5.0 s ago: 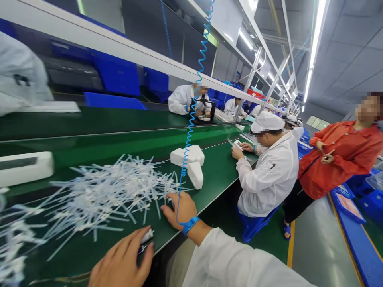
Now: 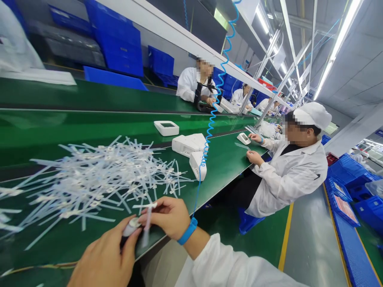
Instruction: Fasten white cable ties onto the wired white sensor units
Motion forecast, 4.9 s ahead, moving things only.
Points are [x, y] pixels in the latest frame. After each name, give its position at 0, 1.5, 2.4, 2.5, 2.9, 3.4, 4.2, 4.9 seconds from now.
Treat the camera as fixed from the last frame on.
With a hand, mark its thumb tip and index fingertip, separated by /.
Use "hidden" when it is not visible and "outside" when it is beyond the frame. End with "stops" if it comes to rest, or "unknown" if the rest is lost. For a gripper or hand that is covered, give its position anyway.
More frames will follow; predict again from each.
white cross-shaped cable tie: [148, 217] [166, 208] [162, 213] [164, 211] [163, 215] [157, 220] [161, 218] [161, 216]
right hand: [127, 225]/[144, 214] [143, 224]/[149, 210] [137, 229]/[142, 221] [139, 227]/[143, 221] [140, 227]/[141, 227] [136, 232]/[137, 233] [140, 230]/[141, 230] [141, 228]/[143, 226]

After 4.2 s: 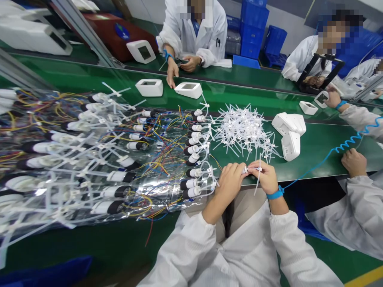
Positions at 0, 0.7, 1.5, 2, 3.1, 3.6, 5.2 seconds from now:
white wired sensor unit: [245, 171] [245, 169] [243, 171] [240, 164] [245, 158] [244, 161] [244, 161]
white cross-shaped cable tie: [259, 170] [259, 169] [256, 169] [256, 163] [254, 157] hidden hidden
small blue wired component: hidden hidden hidden hidden [239, 176] [240, 169] [246, 170]
left hand: [246, 172]/[245, 170] [247, 172]/[245, 168] [246, 174]/[245, 171] [241, 166]/[241, 158] [240, 178]/[243, 175] [242, 169]/[243, 166] [249, 172]/[248, 170]
right hand: [248, 169]/[248, 170] [249, 169]/[248, 168] [246, 171]/[246, 172] [255, 163]/[256, 153] [250, 166]/[250, 157] [250, 166]/[250, 164] unknown

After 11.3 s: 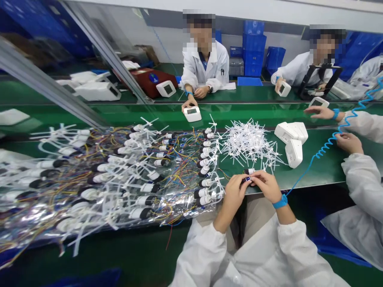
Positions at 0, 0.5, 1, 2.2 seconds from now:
white wired sensor unit: [250, 171] [252, 173] [252, 177] [263, 189]
white cross-shaped cable tie: hidden [260, 171] [262, 175] [272, 177]
small blue wired component: [248, 179] [250, 178] [250, 182] [257, 194]
left hand: [248, 180]/[251, 178] [249, 180]/[250, 170] [251, 183]/[252, 176] [255, 204]/[258, 184]
right hand: [251, 177]/[249, 177] [255, 175]/[256, 169] [263, 191]/[261, 186] [262, 196]/[262, 182]

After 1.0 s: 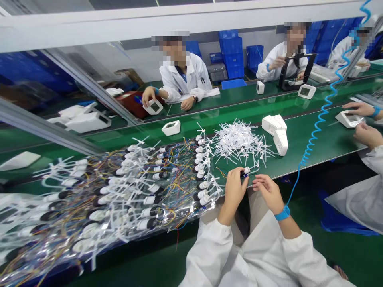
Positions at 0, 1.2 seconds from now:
white wired sensor unit: [245, 171] [251, 178]
small blue wired component: [244, 176] [248, 184]
left hand: [246, 176]/[245, 170] [243, 191]/[245, 174]

